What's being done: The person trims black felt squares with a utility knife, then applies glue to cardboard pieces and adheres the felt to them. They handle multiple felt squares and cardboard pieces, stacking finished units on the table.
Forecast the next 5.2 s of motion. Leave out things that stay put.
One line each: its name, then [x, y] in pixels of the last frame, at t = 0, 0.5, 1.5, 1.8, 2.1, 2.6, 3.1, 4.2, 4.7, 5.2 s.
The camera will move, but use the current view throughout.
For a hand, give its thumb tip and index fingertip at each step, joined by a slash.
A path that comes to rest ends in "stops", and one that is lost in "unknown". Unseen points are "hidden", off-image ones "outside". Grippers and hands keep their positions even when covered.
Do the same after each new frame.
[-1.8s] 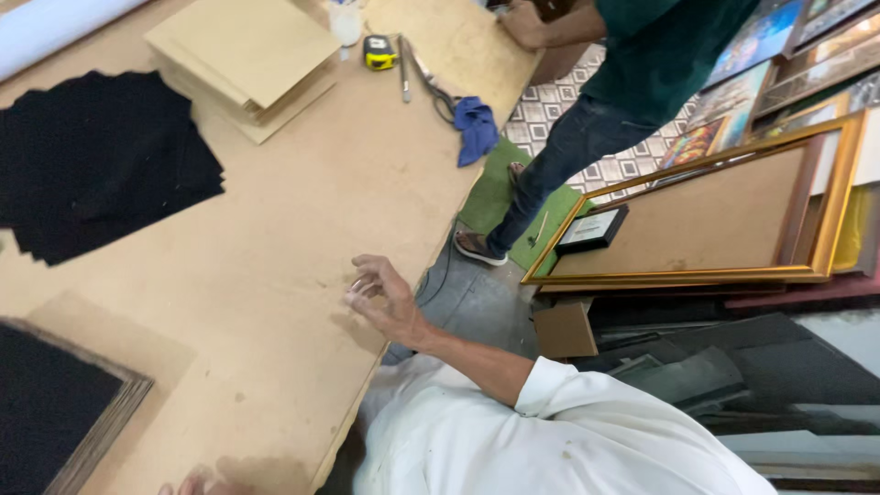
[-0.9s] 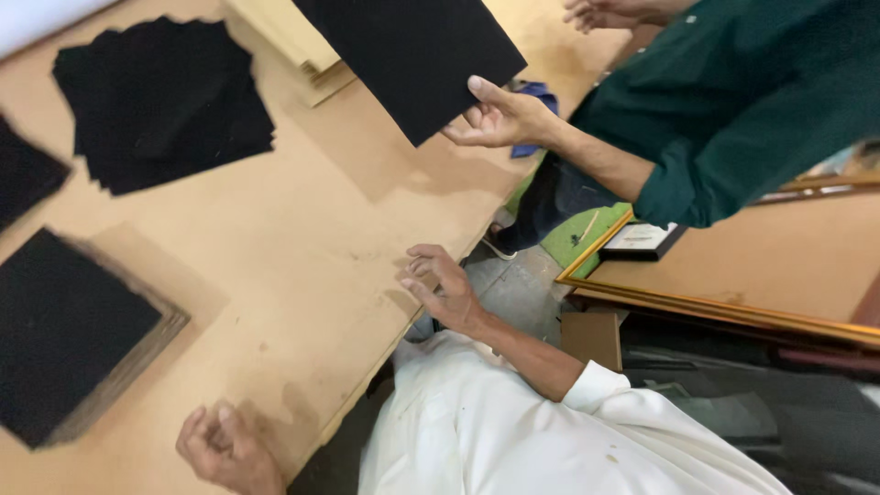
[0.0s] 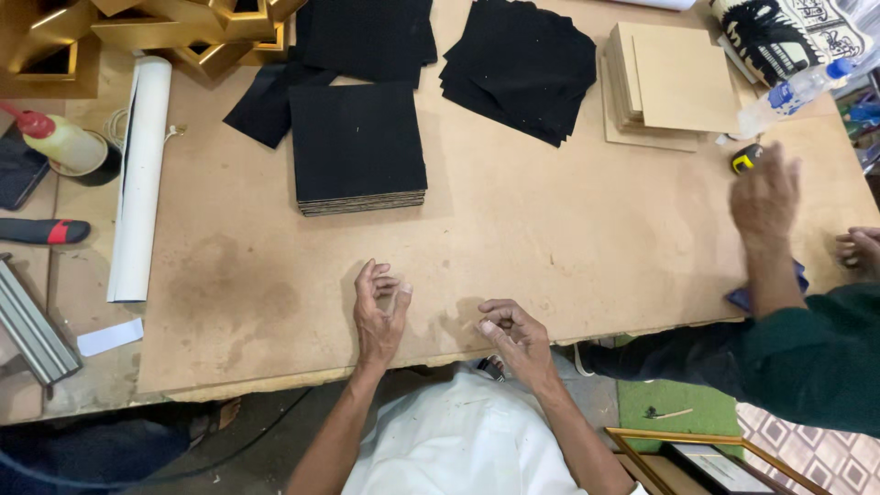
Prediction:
black felt-covered square board: [364, 33] [364, 33] [341, 22] [342, 13] [417, 21] [533, 218] [607, 303] [635, 307] [631, 282] [639, 299]
stack of black felt-covered boards: [357, 146] [357, 146] [357, 146] [357, 146] [357, 146] [357, 146] [357, 146] [335, 149] [335, 149] [292, 161]
left hand: [407, 288]/[373, 259] [410, 302]/[376, 270] [387, 321]/[348, 289] [386, 319]/[347, 286] [391, 317]/[354, 285] [394, 312]/[367, 280] [438, 297]/[414, 246] [429, 149]/[429, 132] [419, 168]/[417, 150] [377, 177]/[375, 157]
right hand: [488, 326]/[486, 321] [493, 309]/[496, 295] [375, 71]/[385, 77] [375, 59]/[383, 45] [461, 48]/[466, 32] [593, 287]/[609, 261] [642, 379]/[661, 355] [664, 402]/[685, 356] [657, 386]/[679, 343] [648, 405]/[670, 398]

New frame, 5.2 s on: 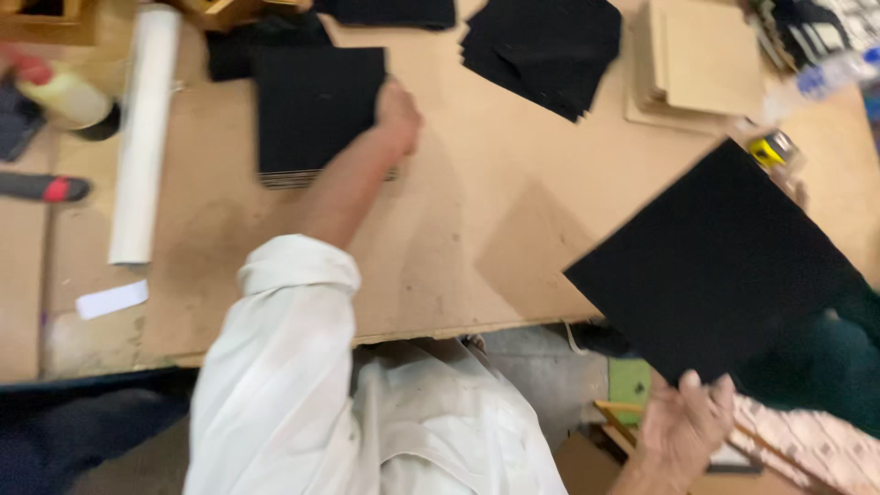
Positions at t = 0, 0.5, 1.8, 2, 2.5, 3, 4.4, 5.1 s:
black felt-covered square board: [715, 268] [536, 243] [523, 250] [508, 249] [472, 243] [466, 243] [502, 226] [396, 229]
stack of black felt-covered boards: [323, 114] [310, 189] [444, 199] stops
left hand: [405, 137]/[403, 116] [329, 146]/[332, 118] [428, 259]/[428, 230] [410, 257]/[408, 235] [347, 247]/[350, 240] [332, 240]/[339, 237] [398, 179]/[408, 154] [329, 248]/[281, 219]
right hand: [687, 374]/[710, 368] [574, 335]/[582, 309] [568, 337]/[570, 311] [557, 333]/[559, 305] [531, 325]/[534, 297] [526, 327]/[531, 298] [539, 322]/[550, 295] [476, 299]/[456, 274]

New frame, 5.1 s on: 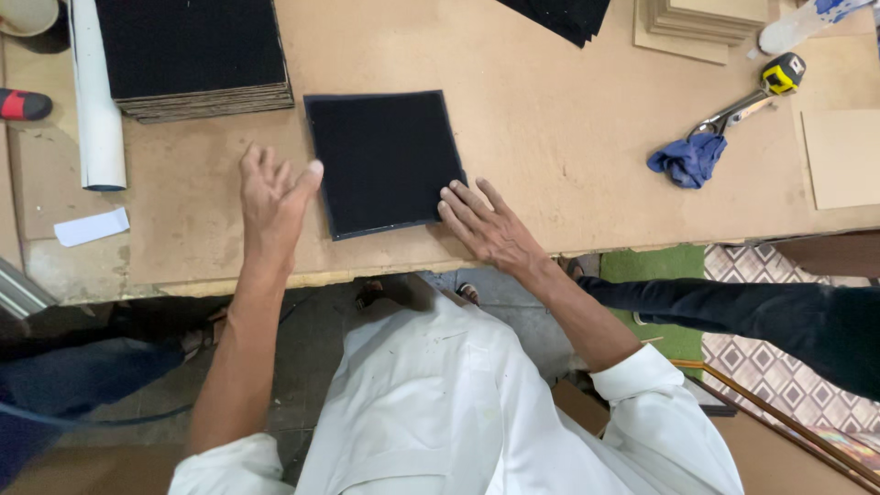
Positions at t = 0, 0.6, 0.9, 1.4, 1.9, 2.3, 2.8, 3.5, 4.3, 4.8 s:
clear plastic bottle with blue label: [808, 21] [808, 21] [808, 21] [808, 21] [808, 21] [808, 21] outside [876, 35] stops
left hand: [315, 174]/[262, 145] [548, 449]/[683, 375] outside [806, 481]/[863, 484] [611, 298]/[608, 251] [535, 257]/[514, 220] [502, 263]/[480, 239] [540, 245]/[514, 221] [573, 236]/[527, 189] [462, 361]/[431, 346]
right hand: [470, 233]/[449, 206] [488, 282]/[496, 248] [508, 304]/[524, 272] [639, 224]/[675, 199] [669, 123]/[706, 103] outside outside [741, 57]/[748, 39] [561, 183]/[578, 146] [477, 381]/[466, 366]

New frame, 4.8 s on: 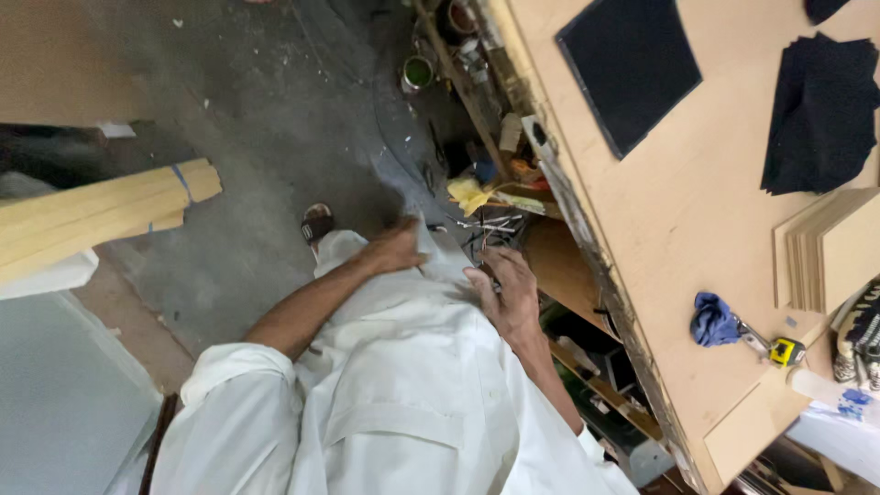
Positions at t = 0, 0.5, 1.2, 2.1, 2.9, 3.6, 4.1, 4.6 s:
black and grey utility knife: hidden hidden hidden hidden hidden hidden [342, 193] [480, 139]
left hand: [433, 258]/[419, 223] [299, 294]/[312, 326] [345, 304]/[301, 290] [347, 262]/[289, 250] [349, 216]/[310, 221] [341, 218]/[299, 225] [356, 170]/[360, 178] [493, 137]/[498, 141]
right hand: [475, 271]/[484, 254] [406, 279]/[411, 266] [371, 322]/[396, 280] [456, 54]/[459, 58] outside [456, 30]/[472, 20] [351, 211]/[358, 188] [476, 174]/[473, 160]

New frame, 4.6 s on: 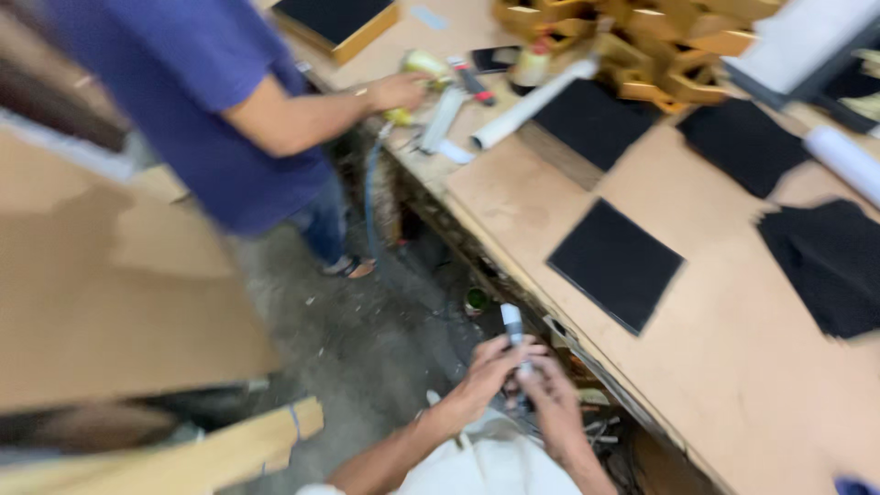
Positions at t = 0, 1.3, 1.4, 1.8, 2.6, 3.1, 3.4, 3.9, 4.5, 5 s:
black and grey utility knife: [517, 346] [604, 325] [617, 340] [686, 375] [684, 295] [678, 296] [676, 296] [670, 305] [637, 362] [705, 430]
left hand: [523, 343]/[532, 346] [569, 329]/[577, 320] [574, 337]/[583, 325] [614, 336]/[651, 274] [602, 332]/[661, 275] [604, 334]/[663, 277] [605, 335]/[664, 276] [606, 336]/[666, 277] [602, 339]/[663, 281] [607, 332]/[674, 273]
right hand: [522, 375]/[519, 364] [607, 350]/[610, 333] [617, 365]/[621, 348] [668, 388]/[705, 380] [671, 314]/[694, 300] [672, 311]/[691, 297] [669, 318]/[685, 299] [664, 327]/[678, 308] [623, 391]/[644, 369] [685, 443]/[731, 451]

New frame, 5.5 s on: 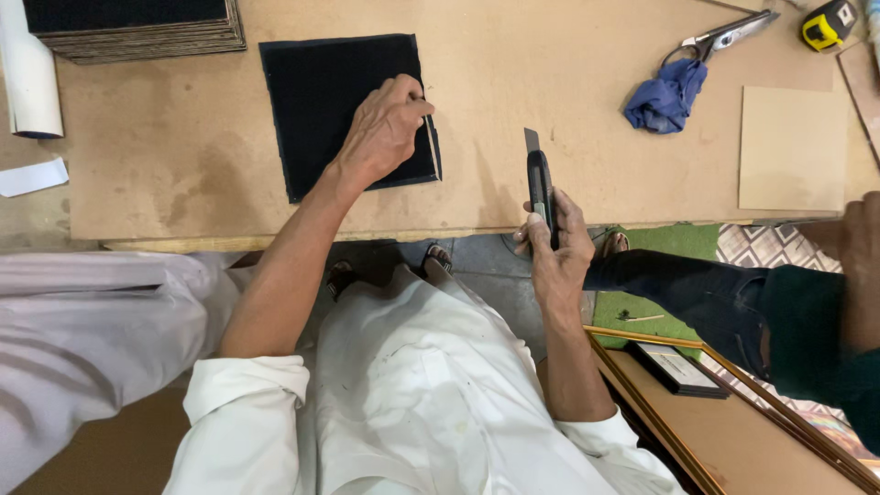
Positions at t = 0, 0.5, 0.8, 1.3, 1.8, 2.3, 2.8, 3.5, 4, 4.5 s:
black and grey utility knife: [540, 187] [547, 177] [527, 225] [499, 210] [540, 227] [498, 208] [434, 69] [411, 47] [393, 33] [392, 39]
thin black felt strip: [435, 140] [436, 147] [434, 132] [436, 138] [422, 39] outside stops
left hand: [413, 120]/[426, 112] [427, 114]/[425, 118] outside [427, 97]/[426, 97] outside outside [346, 22]/outside outside [414, 124]/[354, 29] [418, 127]/[357, 32]
right hand: [535, 219]/[554, 189] [542, 205]/[557, 178] [516, 247]/[534, 224] [491, 237]/[508, 210] [532, 251]/[548, 225] [495, 233]/[508, 202] [437, 93]/[442, 54] [429, 79]/[423, 39] [418, 66]/[403, 27] [416, 70]/[400, 33]

